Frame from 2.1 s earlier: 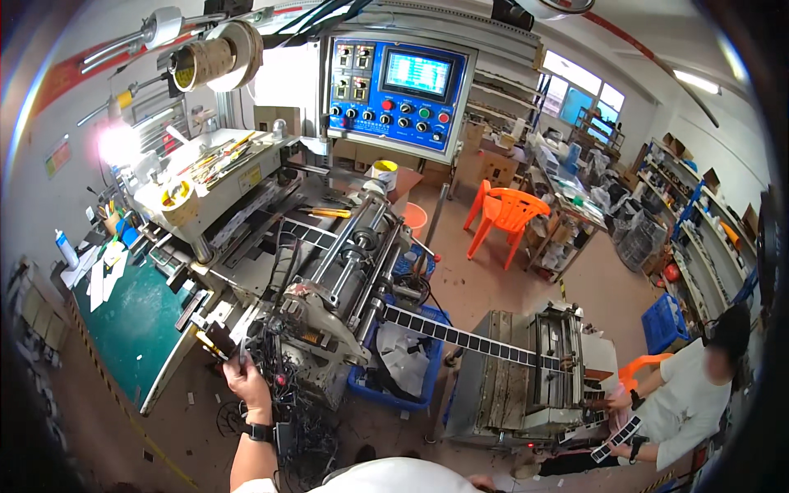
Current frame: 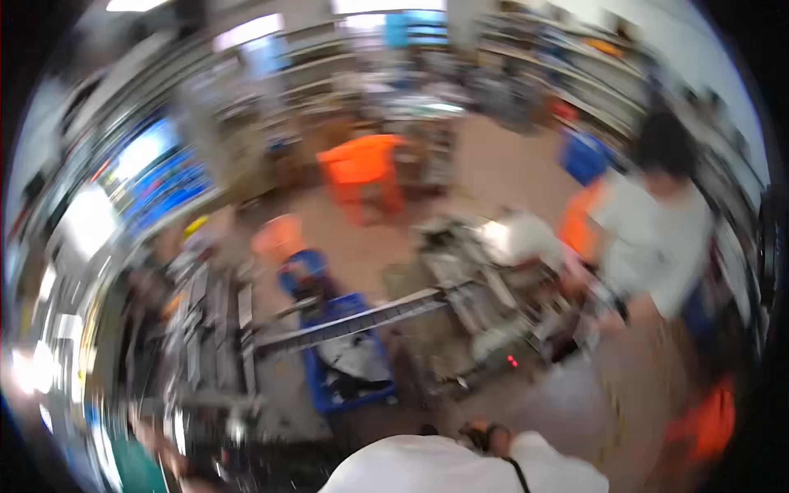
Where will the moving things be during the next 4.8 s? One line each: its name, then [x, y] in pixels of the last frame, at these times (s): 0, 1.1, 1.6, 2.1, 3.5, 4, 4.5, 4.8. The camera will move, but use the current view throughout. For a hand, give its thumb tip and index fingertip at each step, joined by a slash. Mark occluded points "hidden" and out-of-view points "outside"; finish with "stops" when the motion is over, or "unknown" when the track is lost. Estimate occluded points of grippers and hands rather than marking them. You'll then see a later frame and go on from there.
left hand: [150, 413]/[150, 406] [139, 393]/[132, 387] [138, 398]/[128, 391] [162, 394]/[149, 384] [147, 410]/[130, 410] [145, 412]/[133, 397] [181, 391]/[165, 388] [143, 409]/[143, 411]
right hand: [461, 430]/[465, 429] [455, 430]/[460, 429] [463, 430]/[468, 429] [475, 433]/[481, 433] [450, 414]/[456, 407] [449, 413]/[459, 410] [457, 408]/[465, 397] [466, 410]/[473, 402]

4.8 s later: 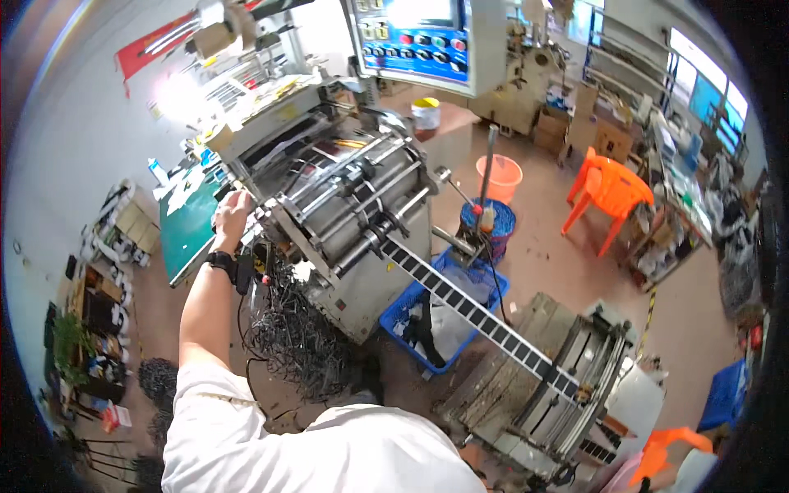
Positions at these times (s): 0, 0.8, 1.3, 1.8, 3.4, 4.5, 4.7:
long ladder-like black and grey waste strips: hidden [263, 196] [266, 202] [272, 224] [260, 212] [273, 203] [263, 195]
left hand: [251, 193]/[251, 193] [254, 190]/[257, 194] [232, 223]/[232, 221] [255, 269]/[256, 266] [241, 267]/[244, 267] [244, 195]/[245, 205] [228, 186]/[232, 194]
right hand: [443, 455]/[454, 456] [299, 179]/[301, 169] [295, 171]/[299, 174] [293, 160]/[296, 158] [272, 181]/[276, 184] [312, 157]/[309, 153] [321, 157]/[313, 153]

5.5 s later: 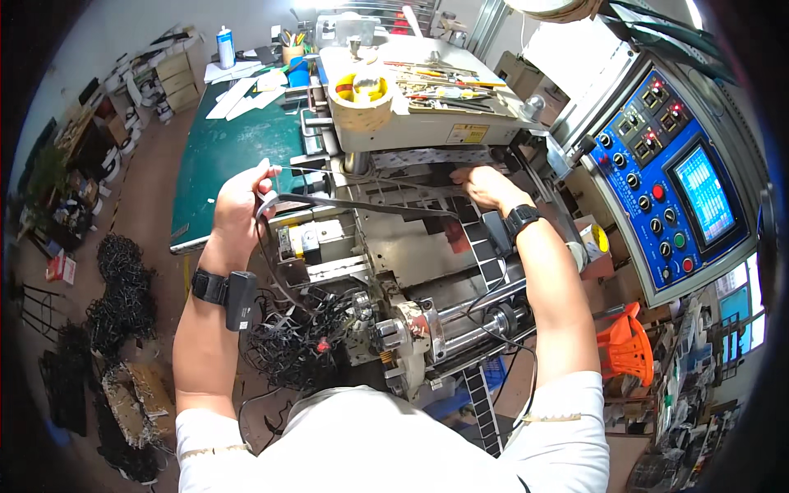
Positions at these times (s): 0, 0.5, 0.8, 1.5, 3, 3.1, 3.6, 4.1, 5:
long ladder-like black and grey waste strips: [339, 197] [331, 195] [321, 204] [294, 200] [260, 211] [260, 214] [251, 220] [246, 227] [244, 247]
left hand: [262, 160]/[273, 169] [234, 159]/[246, 164] [225, 167]/[237, 172] [171, 175]/[186, 177] [91, 211]/[105, 204] [84, 219]/[97, 209] [66, 234]/[77, 224] [55, 244]/[66, 236] [48, 282]/[55, 287]

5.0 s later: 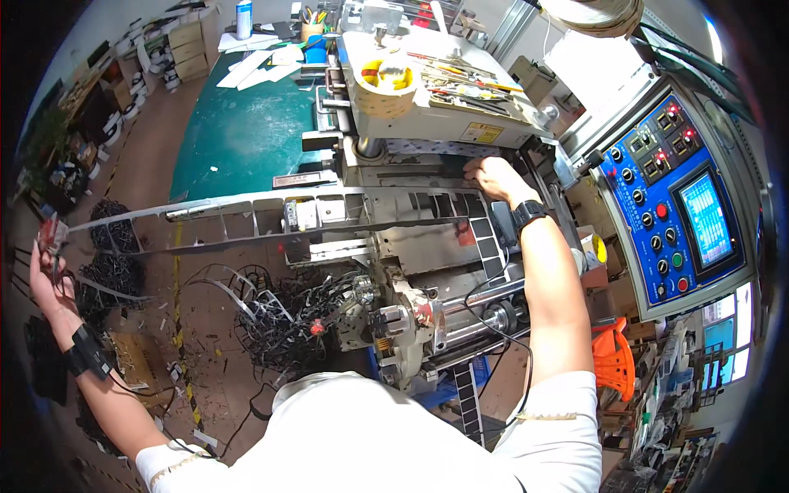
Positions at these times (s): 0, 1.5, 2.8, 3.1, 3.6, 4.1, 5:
long ladder-like black and grey waste strips: [247, 219] [342, 238] [323, 264] [301, 224] [298, 211] [324, 214] [328, 224]
left hand: [38, 243]/[44, 249] [248, 272]/[244, 267] [157, 263]/[174, 259] [142, 249]/[153, 232] [136, 259]/[153, 248] [133, 251]/[146, 238] [150, 278]/[153, 251]
right hand: [477, 173]/[467, 171] [483, 176]/[478, 173] [488, 245]/[488, 239] [447, 198]/[449, 194] [448, 163]/[451, 160] [478, 206]/[476, 194] [480, 213]/[490, 213]

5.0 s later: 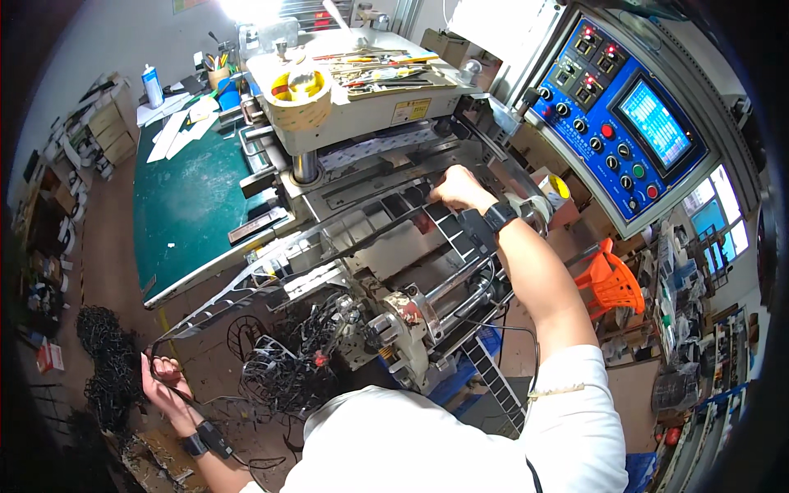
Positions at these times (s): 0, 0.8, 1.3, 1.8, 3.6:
long ladder-like black and grey waste strips: [293, 259] [287, 264] [304, 260] [276, 281] hidden
tangled bundle of black and grey scrap strips: [292, 364] [292, 364] [292, 364] [292, 364] [277, 357]
left hand: [152, 369]/[145, 343] [150, 355]/[163, 362] [128, 343]/[134, 340] [149, 382]/[158, 380] [218, 342]/[215, 348]
right hand: [433, 195]/[443, 192] [443, 183]/[449, 185] [490, 150]/[494, 162] [424, 177]/[424, 168] [346, 460]/[353, 453]

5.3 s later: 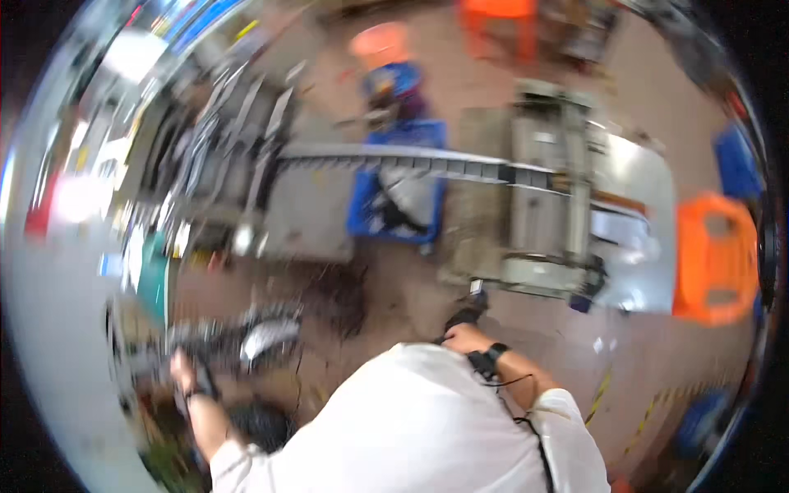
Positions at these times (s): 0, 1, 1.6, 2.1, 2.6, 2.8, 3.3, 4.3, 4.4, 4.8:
tangled bundle of black and grey scrap strips: [240, 345] [258, 373] [245, 370] [243, 373] [258, 362] [260, 356] [277, 336] [312, 296] stops
left hand: [180, 352]/[182, 348] [203, 400]/[203, 398] [183, 399]/[187, 397] [197, 403]/[199, 402] [230, 413]/[228, 406] [231, 403]/[233, 398] [266, 410]/[271, 408] [377, 246]/[382, 250] [368, 256]/[374, 264] [347, 264]/[355, 269]
right hand: [444, 346]/[447, 340] [347, 394]/[346, 396] [351, 372]/[356, 367] [253, 375]/[237, 347] [240, 352]/[236, 348] [246, 335]/[239, 328] [243, 304]/[243, 296] [589, 222]/[595, 219] [585, 221]/[592, 220] [560, 208]/[572, 204]

